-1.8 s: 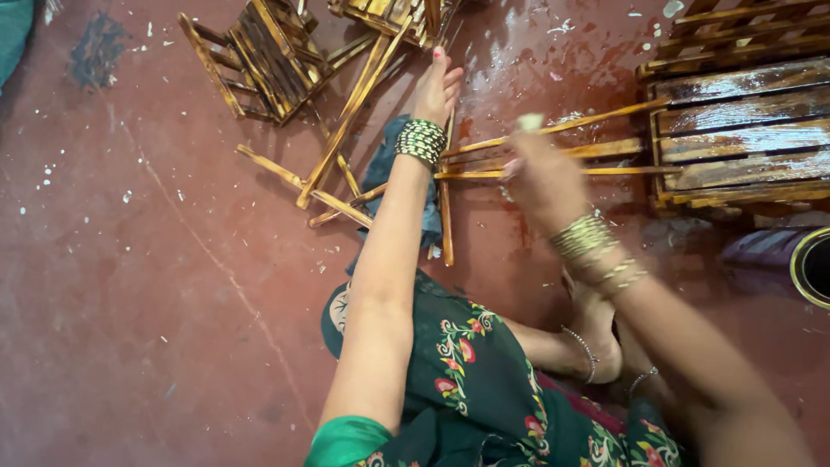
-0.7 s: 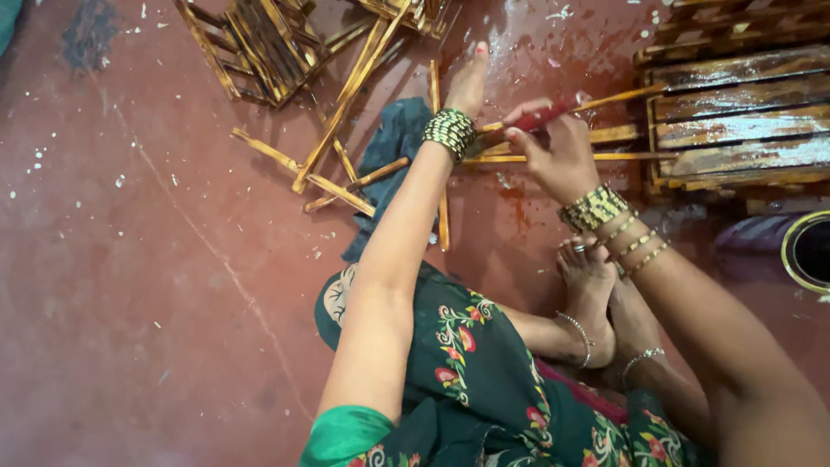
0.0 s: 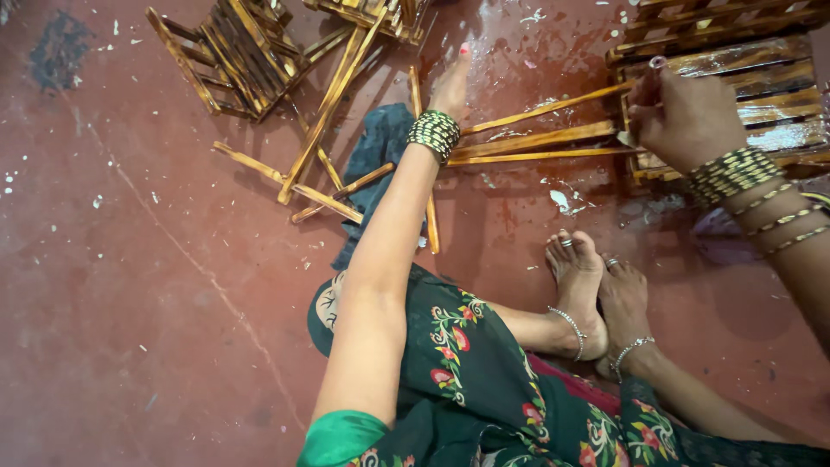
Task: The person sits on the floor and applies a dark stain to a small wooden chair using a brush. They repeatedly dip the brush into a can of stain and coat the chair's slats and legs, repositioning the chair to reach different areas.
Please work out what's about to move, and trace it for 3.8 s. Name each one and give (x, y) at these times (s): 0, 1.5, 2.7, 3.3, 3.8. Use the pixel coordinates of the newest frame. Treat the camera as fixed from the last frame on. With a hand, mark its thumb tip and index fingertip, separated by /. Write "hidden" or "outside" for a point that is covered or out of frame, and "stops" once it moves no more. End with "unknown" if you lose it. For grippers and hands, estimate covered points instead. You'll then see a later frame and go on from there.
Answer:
red-handled paintbrush: (646, 91) (589, 114) (662, 85) outside outside
slatted wooden chair with long legs: (629, 117) (635, 97) (640, 128) stops
left hand: (474, 23)/(467, 39) (478, 31)/(476, 40) (496, 43)/(488, 36) (584, 103)/(567, 77) (542, 143)/(535, 149)
right hand: (634, 114)/(637, 108) (591, 135)/(591, 124) (645, 90)/(654, 76) (592, 291)/(617, 249) (605, 283)/(629, 248)

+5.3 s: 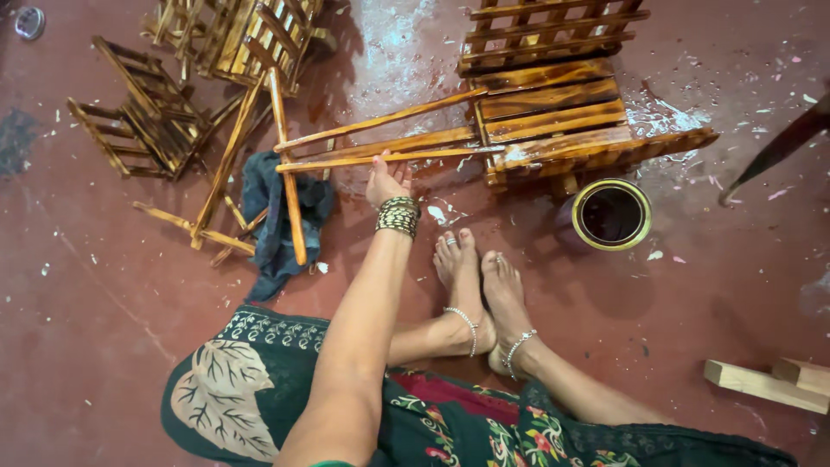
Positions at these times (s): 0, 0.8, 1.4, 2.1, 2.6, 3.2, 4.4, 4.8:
red-handled paintbrush: (782, 145) hidden hidden (132, 38) (200, 60) (134, 72) (586, 94) (568, 88)
slatted wooden chair with long legs: (499, 121) (507, 85) (426, 2) (437, 56) (479, 56) (490, 47) (502, 60) (505, 53)
dark blue cloth rag: (275, 218) (278, 197) (208, 170) (255, 186) (288, 167) (279, 221) stops
left hand: (370, 147)/(385, 143) (379, 105)/(402, 100) (310, 42)/(333, 35) (352, 49)/(370, 41) (402, 53)/(418, 45) (425, 67)/(440, 59) (404, 66)/(420, 60) (408, 70)/(424, 64)
right hand: (489, 254)/(485, 262) (489, 254)/(476, 261) (434, 239)/(422, 261) (139, 85)/(128, 66) (210, 94)/(195, 81) (177, 114)/(175, 100) (554, 92)/(562, 84) (546, 110)/(552, 99)

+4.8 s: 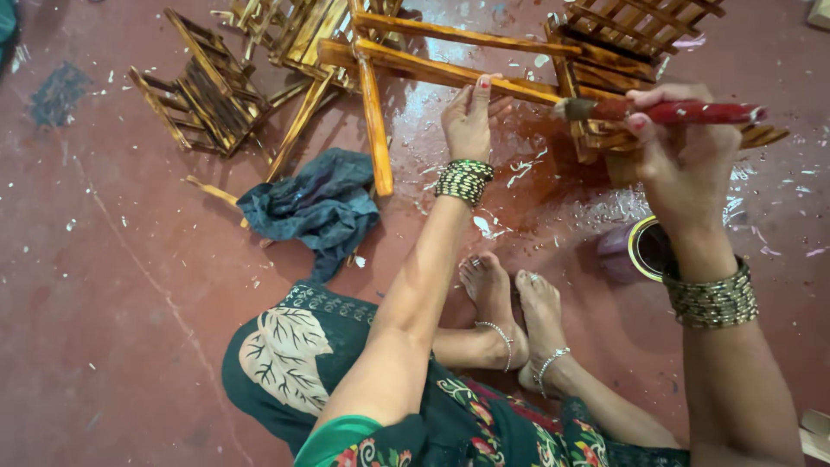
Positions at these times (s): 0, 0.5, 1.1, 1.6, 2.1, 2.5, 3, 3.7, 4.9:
red-handled paintbrush: (661, 112) (677, 130) (658, 152) (716, 138) (739, 141) (732, 151) (771, 139) outside (779, 127)
slatted wooden chair with long legs: (581, 75) (579, 85) (575, 83) (579, 87) (579, 88) (582, 87) (585, 90) (585, 95) (593, 95)
left hand: (480, 78)/(495, 75) (480, 84)/(494, 82) (471, 87)/(483, 84) (470, 90)/(485, 88) (473, 89)/(486, 87) (473, 88)/(487, 86) (474, 90)/(488, 88) (470, 95)/(484, 95) (486, 101)/(498, 98)
right hand: (632, 131)/(642, 121) (648, 135)/(654, 128) (649, 170)/(637, 148) (699, 152)/(700, 130) (722, 157)/(724, 135) (704, 172)/(703, 156) (748, 151)/(754, 134) outside (737, 132)/(747, 120)

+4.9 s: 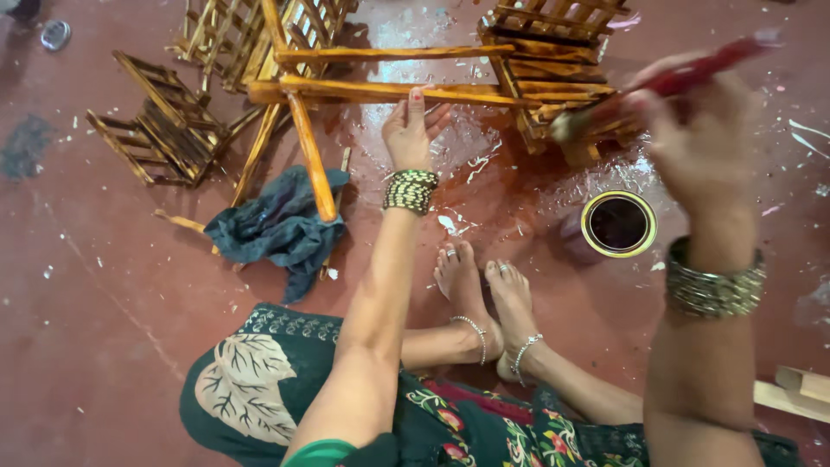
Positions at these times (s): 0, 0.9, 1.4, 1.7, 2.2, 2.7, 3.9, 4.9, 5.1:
red-handled paintbrush: (668, 84) (707, 76) (708, 71) (689, 83) (679, 78) (678, 78) (706, 96) (684, 175) (731, 163)
left hand: (413, 94)/(428, 90) (416, 88)/(429, 86) (418, 90)/(432, 88) (419, 88)/(433, 87) (418, 86)/(433, 85) (412, 86)/(425, 83) (401, 91)/(417, 90) (400, 84)/(413, 93) (395, 80)/(408, 86)
right hand: (633, 95)/(638, 82) (746, 68)/(755, 54) (688, 78)/(704, 65) (670, 92)/(688, 75) (644, 91)/(649, 75) (645, 81)/(650, 66) (680, 103)/(690, 87) (676, 183)/(670, 176) (718, 167)/(716, 161)

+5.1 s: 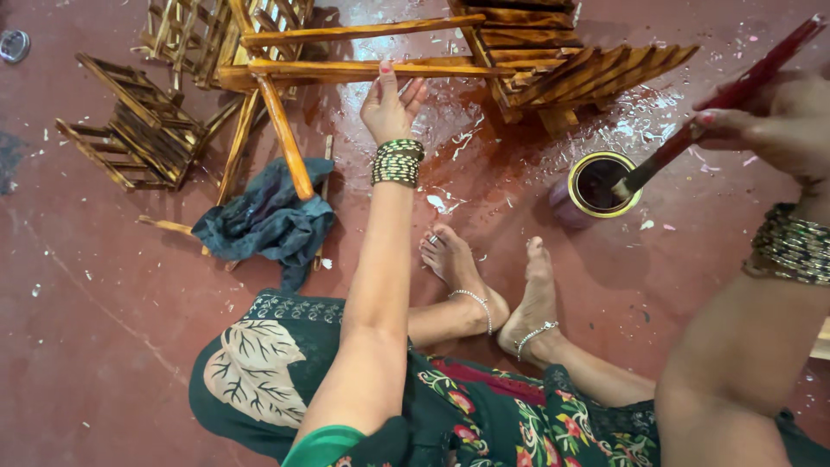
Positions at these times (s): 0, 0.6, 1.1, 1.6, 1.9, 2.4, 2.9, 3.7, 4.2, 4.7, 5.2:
red-handled paintbrush: (716, 110) (718, 108) (718, 36) (727, 32) (712, 36) (721, 29) (622, 71) (738, 29) (725, 57) (679, 69) (699, 56)
right hand: (704, 115)/(702, 110) (724, 100)/(723, 98) (777, 37)/(778, 26) (745, 28)/(771, 11) (681, 52)/(688, 40) (702, 39)/(711, 20) (603, 79)/(605, 69) (783, 25)/(794, 12) (707, 63)/(704, 59) (664, 73)/(667, 63) (683, 51)/(684, 44)

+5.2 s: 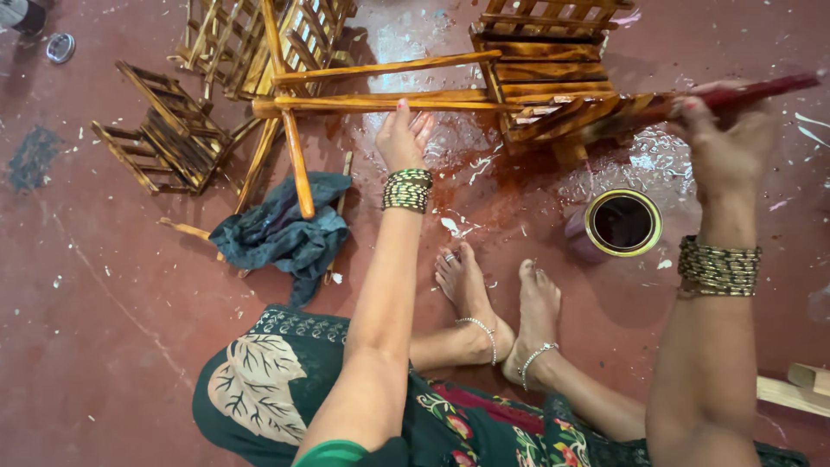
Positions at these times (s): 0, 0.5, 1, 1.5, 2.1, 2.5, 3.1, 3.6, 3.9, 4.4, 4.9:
red-handled paintbrush: (700, 105) (705, 99) (710, 100) (626, 165) (679, 152) (687, 165) (733, 127) (742, 94) (739, 105) (759, 100) (755, 89)
right hand: (684, 100)/(686, 93) (690, 104)/(693, 98) (699, 105)/(696, 99) (612, 185)/(613, 178) (670, 154)/(670, 150) (681, 160)/(682, 160) (785, 123)/(797, 110) (762, 95)/(779, 82) (750, 94)/(761, 91) (793, 91)/(807, 80) (788, 93)/(805, 82)

